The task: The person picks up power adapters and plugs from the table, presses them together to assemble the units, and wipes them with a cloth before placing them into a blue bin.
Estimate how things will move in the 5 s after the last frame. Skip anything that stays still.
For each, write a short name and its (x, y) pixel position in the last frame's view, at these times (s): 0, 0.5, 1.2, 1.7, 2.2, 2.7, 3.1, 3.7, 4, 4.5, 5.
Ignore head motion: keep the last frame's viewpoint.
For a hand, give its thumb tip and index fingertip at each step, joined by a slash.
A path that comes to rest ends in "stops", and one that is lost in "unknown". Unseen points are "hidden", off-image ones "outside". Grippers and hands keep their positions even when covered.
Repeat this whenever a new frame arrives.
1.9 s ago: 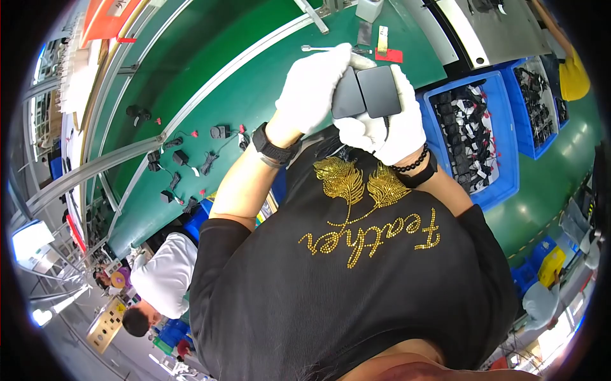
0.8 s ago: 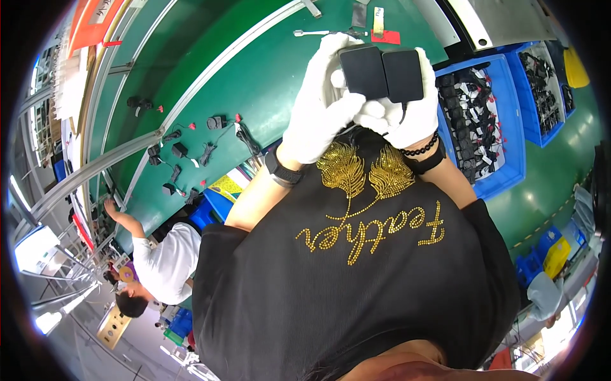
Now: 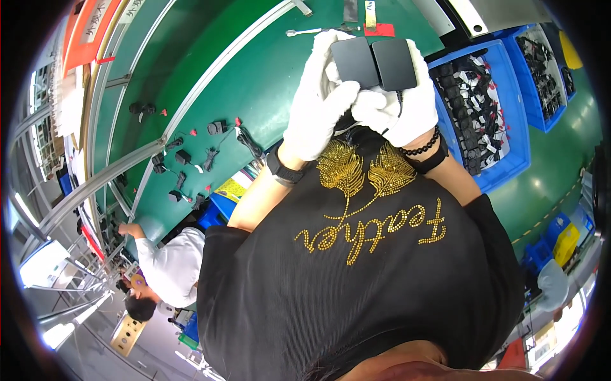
black power adapter: (354, 63) (362, 59) (361, 54) (376, 67) (390, 80) (413, 71) (434, 76) (451, 86) (443, 80) (507, 82) hidden
black power adapter: (393, 65) (398, 64) (396, 65) (401, 84) (412, 81) (442, 84) (460, 91) (476, 102) (464, 100) (508, 97) hidden
white wiping cloth: hidden hidden hidden (363, 22) (385, 17) (358, 31) (335, 44) stops
left hand: (356, 84)/(337, 35) (377, 81)/(356, 39) (388, 78)/(370, 33) (439, 60)/(440, 40) (437, 45)/(442, 35) (425, 24)/(435, 22) (440, 109)/(436, 44) (446, 67)/(447, 62) (452, 98)/(451, 62) (380, 80)/(379, 71) (317, 142)/(309, 136)
right hand: (415, 46)/(363, 56) (370, 107)/(402, 46) (371, 109)/(392, 51) (360, 82)/(376, 49) (432, 70)/(412, 73) (463, 70)/(424, 67) (476, 85)/(460, 83) (490, 93)/(467, 91) (488, 95)/(451, 84) (499, 106)/(518, 67) (457, 83)/(449, 69)

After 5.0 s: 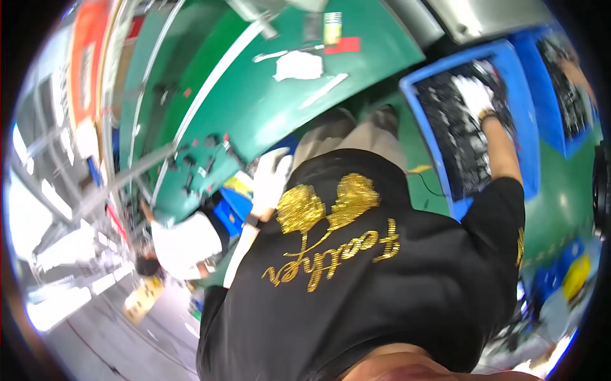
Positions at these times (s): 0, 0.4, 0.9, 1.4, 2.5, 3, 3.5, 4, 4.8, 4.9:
black power adapter: (212, 141) (212, 141) (218, 124) (187, 183) (165, 170) (166, 168) (177, 165) (180, 173) (197, 168) (201, 162)
black power adapter: hidden hidden (158, 91) (158, 91) (186, 86) (147, 159) (149, 181) (154, 190) (152, 199) (165, 184)
left hand: (288, 161)/(284, 153) (265, 153)/(250, 149) (231, 116)/(223, 119) (198, 174)/(202, 164) (171, 164)/(172, 146) (176, 150)/(177, 144) (179, 155)/(186, 132) (209, 162)/(191, 136) (231, 154)/(196, 140) (235, 148)/(199, 135)
right hand: (462, 93)/(455, 77) (470, 98)/(472, 69) (294, 99)/(285, 77) (199, 79)/(194, 63) (202, 76)/(205, 66) (184, 129)/(187, 108) (211, 151)/(178, 130) (223, 157)/(196, 138) (210, 143)/(204, 111) (224, 126)/(219, 110)

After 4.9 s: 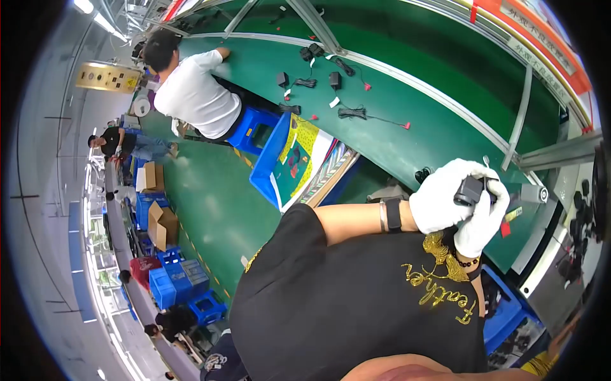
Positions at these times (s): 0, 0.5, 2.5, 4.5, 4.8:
black power adapter: (469, 190) (459, 181) (446, 171) (400, 171) (420, 170)
black power adapter: (487, 190) (478, 171) (484, 176) (427, 159) (452, 162)
white wiping cloth: (488, 194) (488, 194) (488, 194) (549, 222) (544, 192)
left hand: (471, 211)/(480, 173) (464, 191)/(466, 163) (472, 156)/(482, 155) (403, 149)/(414, 142) (429, 154)/(444, 143)
right hand: (484, 192)/(491, 179) (484, 169)/(480, 158) (469, 178)/(470, 154) (550, 208)/(553, 214) (541, 193)/(547, 187)

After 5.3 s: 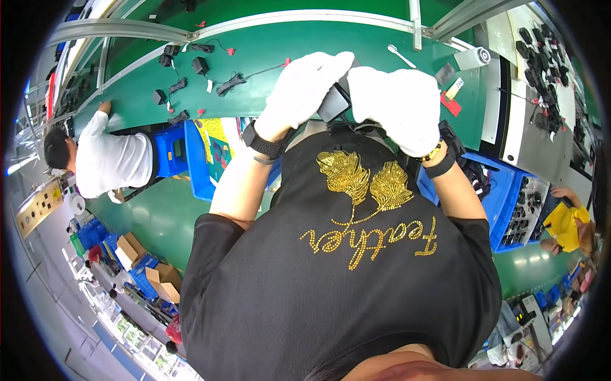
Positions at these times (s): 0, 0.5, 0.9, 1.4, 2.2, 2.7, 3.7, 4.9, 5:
black power adapter: (333, 104) (338, 109) (335, 117) (340, 117) (350, 112) (356, 109) (358, 112) (346, 114) (346, 118)
black power adapter: (348, 78) (363, 87) (365, 85) (372, 86) (374, 84) (376, 89) (384, 95) (367, 99) (377, 93)
white wiping cloth: (368, 92) (441, 56) (358, 117) (364, 118) (358, 119) (389, 129) (373, 130) (385, 104) (369, 119)
left hand: (336, 79)/(352, 59) (348, 80)/(359, 68) (358, 95)/(360, 76) (364, 84)/(351, 83) (364, 84)/(361, 73) (376, 84)/(358, 79) (366, 95)/(371, 73) (360, 92)/(376, 82) (356, 91)/(370, 85)
right hand: (367, 115)/(363, 84) (426, 95)/(427, 69) (354, 133)/(349, 119) (367, 135)/(362, 108) (364, 135)/(355, 115) (387, 144)/(388, 128) (373, 142)/(372, 130) (386, 130)/(391, 111) (383, 128)/(386, 110)

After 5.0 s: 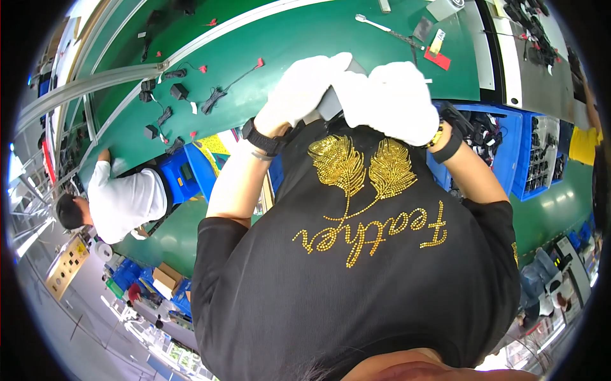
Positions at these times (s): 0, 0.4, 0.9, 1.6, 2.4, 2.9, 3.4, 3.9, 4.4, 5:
black power adapter: (329, 104) (314, 83) (358, 131) (489, 155) hidden hidden hidden hidden hidden hidden
black power adapter: (354, 70) (335, 85) (378, 134) (495, 155) hidden hidden hidden hidden hidden hidden
white wiping cloth: (355, 97) (394, 28) (379, 31) (379, 31) (379, 31) outside (283, 82) (307, 13) (321, 75) (289, 97)
black adapter with bundled cable and red plug: (213, 101) (213, 101) (213, 101) (213, 101) (213, 101) (213, 101) (225, 84) (216, 87) (213, 100) (213, 100)
left hand: (331, 74)/(345, 63) (332, 90)/(320, 78) (362, 174)/(374, 113) (409, 106)/(419, 88) (321, 73)/(312, 59) (247, 102)/(233, 91) (233, 84)/(230, 84) (230, 84)/(228, 80) (323, 128)/(327, 125) (306, 127)/(306, 123)
right hand: (370, 103)/(368, 84) (386, 43)/(385, 17) (383, 172)/(331, 113) (489, 165)/(497, 146) (439, 83)/(450, 65) (381, 5)/outside (306, 81)/(296, 72) (329, 12)/(332, 11) (349, 74)/(349, 69) (306, 96)/(306, 93)

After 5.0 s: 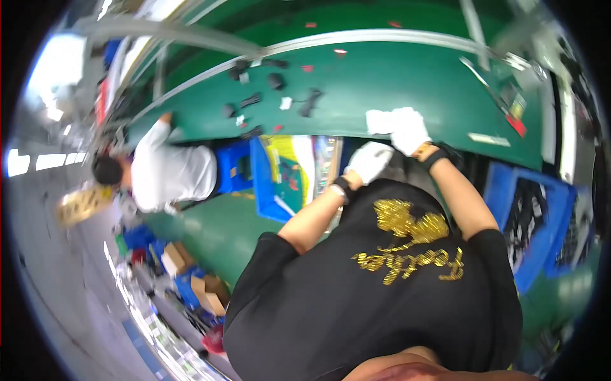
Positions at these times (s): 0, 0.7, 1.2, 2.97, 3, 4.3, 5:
white wiping cloth: (380, 122) (433, 163) (474, 185) (509, 103) (510, 104) (492, 90) (475, 77)
white stick: (489, 139) (489, 137) (492, 125) hidden hidden hidden hidden
dark metal tweezers: (493, 116) (493, 116) (493, 116) (507, 96) (508, 96) (435, 99) (412, 102)
red card: (516, 124) (516, 124) (516, 124) (516, 124) (516, 124) (442, 122) (418, 125)
small yellow and white packet: (517, 107) (517, 107) (517, 107) (511, 102) (512, 103) (442, 103) (417, 105)
small grey sheet: (508, 93) (508, 93) (508, 93) (506, 89) (506, 89) (432, 92) (407, 104)
left hand: (387, 155)/(387, 152) (471, 137)/(467, 118) (478, 108)/(478, 105) (495, 103)/(489, 86) (495, 106)/(490, 88) (430, 120)/(423, 115) (412, 126)/(404, 118)
right hand: (394, 126)/(393, 123) (437, 175)/(436, 168) (467, 197)/(473, 192) (502, 107)/(501, 107) (502, 107)/(500, 107) (499, 102)/(500, 96) (482, 85)/(477, 79)

